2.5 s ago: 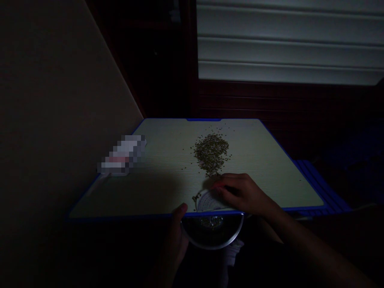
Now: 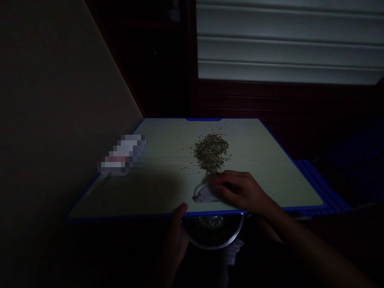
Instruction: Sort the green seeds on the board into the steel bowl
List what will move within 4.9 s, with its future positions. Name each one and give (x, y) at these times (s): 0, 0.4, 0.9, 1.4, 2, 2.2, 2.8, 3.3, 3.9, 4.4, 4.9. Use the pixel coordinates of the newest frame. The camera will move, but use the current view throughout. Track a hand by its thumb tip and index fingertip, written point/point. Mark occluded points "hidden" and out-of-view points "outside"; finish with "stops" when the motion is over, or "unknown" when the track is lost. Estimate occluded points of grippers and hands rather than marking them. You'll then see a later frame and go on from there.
clear plastic protractor: (208, 192) (211, 184) (211, 188) (210, 194) (211, 202) (211, 201) (211, 201) (211, 191) (210, 194) (210, 197) (209, 202)
right hand: (219, 190)/(211, 185) (222, 181)/(215, 177) (221, 184)/(214, 181) (219, 189)/(214, 186) (218, 197)/(217, 195) (218, 197)/(218, 196) (218, 198)/(219, 197) (221, 187)/(221, 187) (218, 190)/(218, 190) (217, 192)/(215, 192) (216, 196)/(213, 194)

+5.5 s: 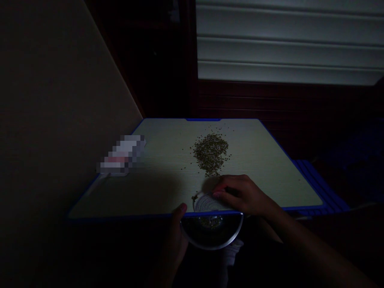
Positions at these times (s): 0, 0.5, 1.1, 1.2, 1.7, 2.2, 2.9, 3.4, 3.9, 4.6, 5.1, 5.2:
clear plastic protractor: (209, 202) (207, 182) (208, 187) (208, 188) (209, 190) (211, 191) (209, 200) (209, 201) (209, 189) (210, 196) (212, 200) (212, 200)
right hand: (217, 196)/(214, 195) (221, 179)/(213, 175) (219, 182)/(210, 180) (219, 183)/(210, 180) (220, 184)/(211, 182) (221, 184)/(214, 184) (217, 193)/(209, 191) (218, 193)/(210, 192) (220, 182)/(212, 181) (219, 188)/(213, 188) (220, 192)/(214, 190) (220, 192)/(214, 191)

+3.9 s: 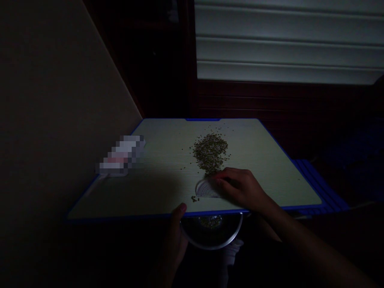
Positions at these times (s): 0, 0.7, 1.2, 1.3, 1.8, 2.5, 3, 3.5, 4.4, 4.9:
clear plastic protractor: (209, 188) (210, 195) (212, 199) (212, 200) (210, 192) (210, 200) (209, 195) (206, 191) (211, 199) (211, 200)
right hand: (219, 182)/(212, 180) (218, 187)/(213, 187) (220, 191)/(214, 189) (220, 192)/(214, 190) (220, 185)/(213, 184) (218, 192)/(210, 191) (219, 188)/(212, 187) (217, 186)/(210, 184) (219, 192)/(214, 190) (219, 192)/(214, 192)

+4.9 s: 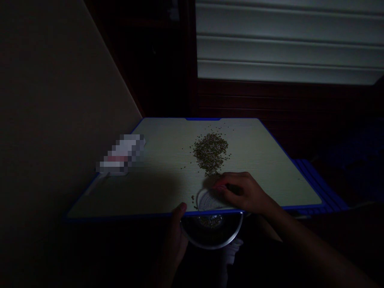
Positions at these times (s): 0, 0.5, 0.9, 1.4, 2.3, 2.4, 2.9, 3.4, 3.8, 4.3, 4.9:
clear plastic protractor: (211, 199) (208, 191) (208, 200) (209, 199) (208, 195) (207, 194) (206, 199) (204, 189) (204, 190) (203, 193) (206, 200)
right hand: (219, 192)/(214, 191) (218, 186)/(211, 185) (217, 193)/(209, 192) (218, 193)/(211, 192) (218, 191)/(211, 189) (218, 189)/(211, 187) (215, 196)/(206, 192) (220, 189)/(209, 182) (219, 190)/(205, 183) (218, 192)/(204, 186) (217, 195)/(206, 192)

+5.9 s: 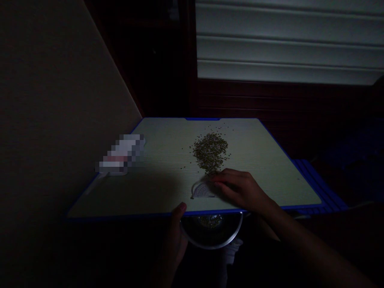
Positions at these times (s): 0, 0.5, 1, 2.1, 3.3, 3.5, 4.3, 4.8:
clear plastic protractor: (206, 189) (204, 193) (204, 191) (201, 197) (201, 198) (204, 179) (202, 188) (198, 188)
right hand: (218, 186)/(210, 183) (216, 190)/(206, 186) (216, 192)/(206, 188) (214, 199)/(201, 188) (215, 196)/(202, 186) (218, 180)/(211, 171) (216, 186)/(206, 180) (212, 187)/(201, 180)

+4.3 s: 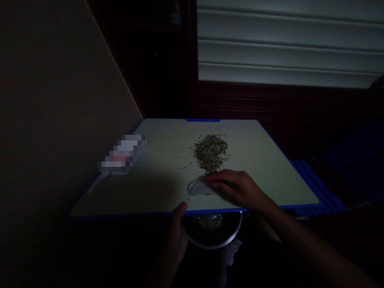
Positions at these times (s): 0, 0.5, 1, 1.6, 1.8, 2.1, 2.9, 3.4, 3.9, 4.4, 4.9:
clear plastic protractor: (202, 187) (199, 187) (198, 193) (204, 199) (205, 200) (204, 180) (202, 181) (200, 181) (197, 188) (199, 195) (202, 199)
left hand: (185, 203)/(187, 197) (185, 202)/(189, 196) (185, 202)/(191, 197) (186, 204)/(194, 201) (187, 203)/(195, 200) (184, 203)/(183, 195) (186, 205)/(185, 196) (185, 205)/(184, 196) (186, 203)/(189, 199) (186, 203)/(193, 198) (185, 203)/(192, 199)
right hand: (216, 186)/(207, 180) (213, 187)/(201, 180) (212, 189)/(201, 185) (212, 196)/(213, 194) (213, 197)/(213, 195) (216, 178)/(211, 174) (214, 182)/(205, 174) (213, 182)/(204, 175) (213, 185)/(201, 180) (213, 191)/(202, 186) (214, 195)/(214, 195)

